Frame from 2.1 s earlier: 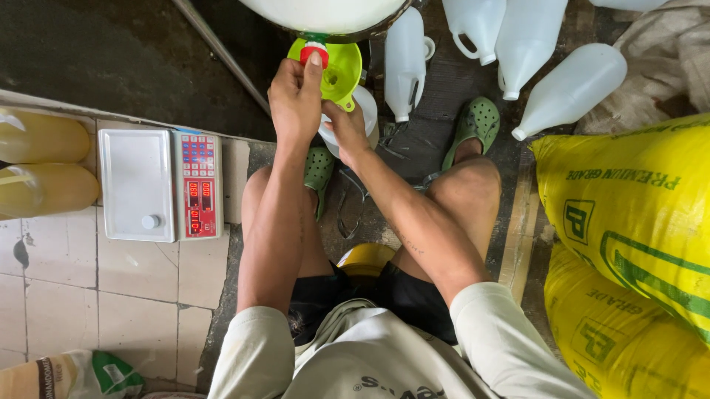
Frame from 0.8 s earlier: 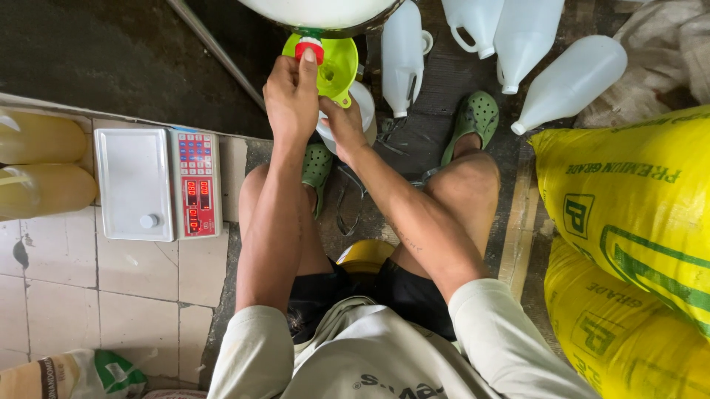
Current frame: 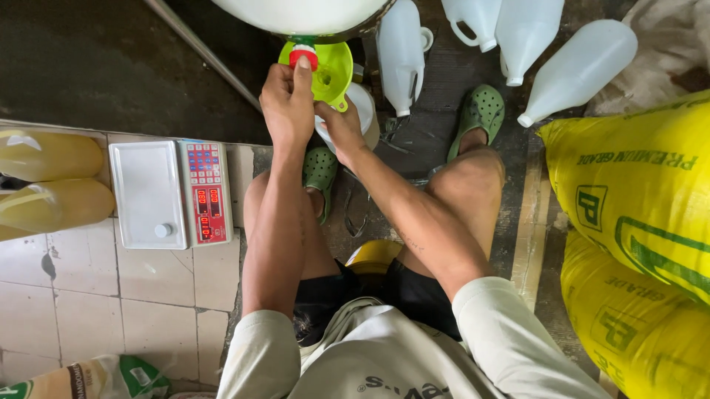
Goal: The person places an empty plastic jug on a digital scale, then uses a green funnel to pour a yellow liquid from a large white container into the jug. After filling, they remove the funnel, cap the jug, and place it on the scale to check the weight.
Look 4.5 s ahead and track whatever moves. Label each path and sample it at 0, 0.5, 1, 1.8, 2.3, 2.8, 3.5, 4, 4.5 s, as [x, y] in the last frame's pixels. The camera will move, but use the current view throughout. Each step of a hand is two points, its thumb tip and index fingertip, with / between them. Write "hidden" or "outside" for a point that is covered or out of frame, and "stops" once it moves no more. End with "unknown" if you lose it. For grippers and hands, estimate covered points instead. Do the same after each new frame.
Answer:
translucent plastic jug: [351, 119] [351, 118] [354, 117] [357, 118] [360, 119] stops
left hand: [302, 61]/[301, 86] [300, 62]/[302, 86] [298, 62]/[301, 87] [296, 62]/[299, 90] [298, 63]/[298, 88] [297, 62]/[300, 87] [286, 63]/[305, 87] [295, 67]/[289, 78] [278, 61]/[307, 93]

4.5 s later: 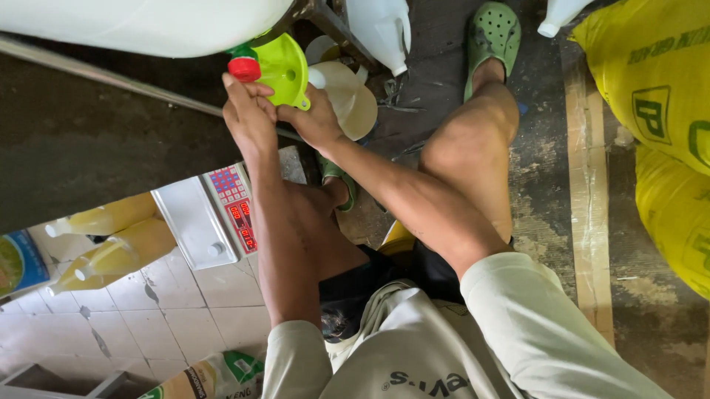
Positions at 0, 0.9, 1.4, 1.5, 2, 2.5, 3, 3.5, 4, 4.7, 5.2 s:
green plastic funnel: [278, 71] [283, 65] [282, 66] [282, 66] [283, 66] [280, 69] [281, 70] [294, 127] [291, 191] [298, 161] [295, 86]
translucent plastic jug: [342, 101] [348, 96] [348, 96] [347, 96] [346, 97] [344, 99] [341, 103] [366, 140] [369, 199] [398, 158] [384, 131]
red tap knob: [244, 69] [246, 65] [245, 64] [244, 64] [243, 66] [246, 67] [246, 50] stops
left hand: [226, 77]/[269, 97] [227, 74]/[271, 86] [232, 70]/[258, 85] [228, 74]/[264, 86] [225, 68]/[266, 86] [243, 61]/[261, 85] [232, 57]/[248, 76] [268, 133]/[266, 137] [265, 202]/[268, 201] [280, 175]/[285, 173] [296, 114]/[300, 116]
right hand: [276, 111]/[271, 93] [263, 104]/[279, 91] [269, 106]/[285, 94] [269, 105]/[286, 93] [269, 107]/[283, 94] [263, 109]/[275, 95] [281, 99]/[288, 87] [304, 157]/[309, 145] [354, 223]/[360, 206] [394, 182]/[394, 174] [385, 160]/[391, 153]

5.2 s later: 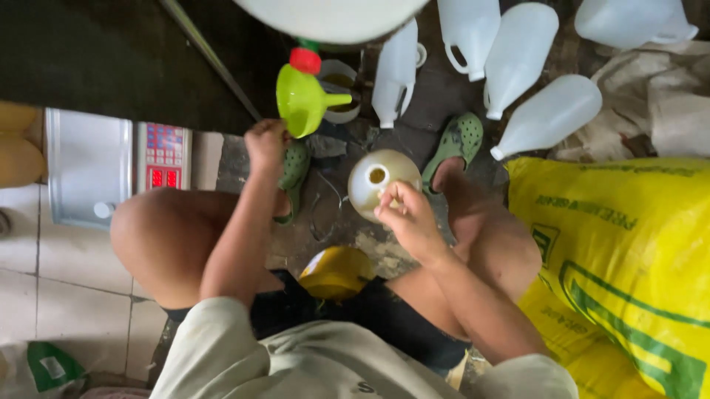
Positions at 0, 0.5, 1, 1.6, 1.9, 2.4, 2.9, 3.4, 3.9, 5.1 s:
green plastic funnel: [303, 101] [338, 74] [333, 55] stops
translucent plastic jug: [384, 185] [377, 175] [351, 190] [345, 183] [338, 172] [324, 199] [357, 223] [362, 219] [358, 230] [349, 236]
small white jug cap: [103, 209] [103, 209] [103, 209] [103, 209] [116, 205] [159, 191] [334, 193] [347, 199] [347, 206] [315, 235]
left hand: [284, 121]/[286, 125] [300, 83]/[309, 90] [125, 194]/[134, 201] [138, 202]/[125, 200] [123, 201]/[124, 195] [169, 198]/[169, 173] [350, 199]/[327, 181] [346, 213]/[359, 184] [349, 217]/[369, 183] [334, 248]/[311, 224]
right hand: [375, 210]/[382, 206] [369, 210]/[376, 206] [367, 202]/[373, 185] [382, 158]/[380, 156] [373, 144]/[369, 146] [345, 148]/[338, 156] [367, 167]/[361, 179] [380, 167]/[369, 173] [367, 174]/[363, 187] [326, 178]/[332, 197]

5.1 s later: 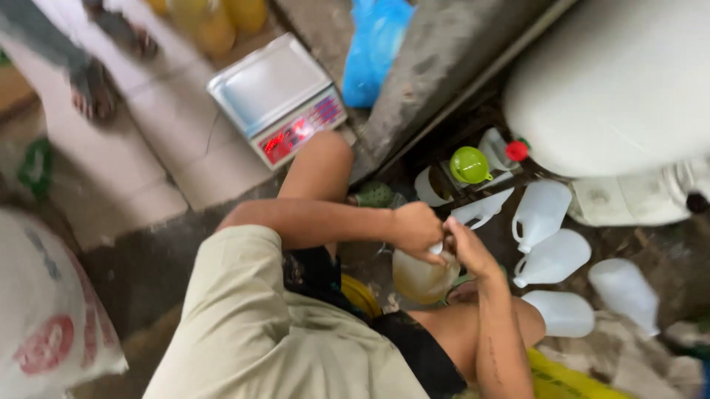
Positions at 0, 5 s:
left hand: [443, 264]/[426, 239] [282, 225]/[271, 194]
right hand: [451, 221]/[436, 237] [450, 24]/[438, 11]

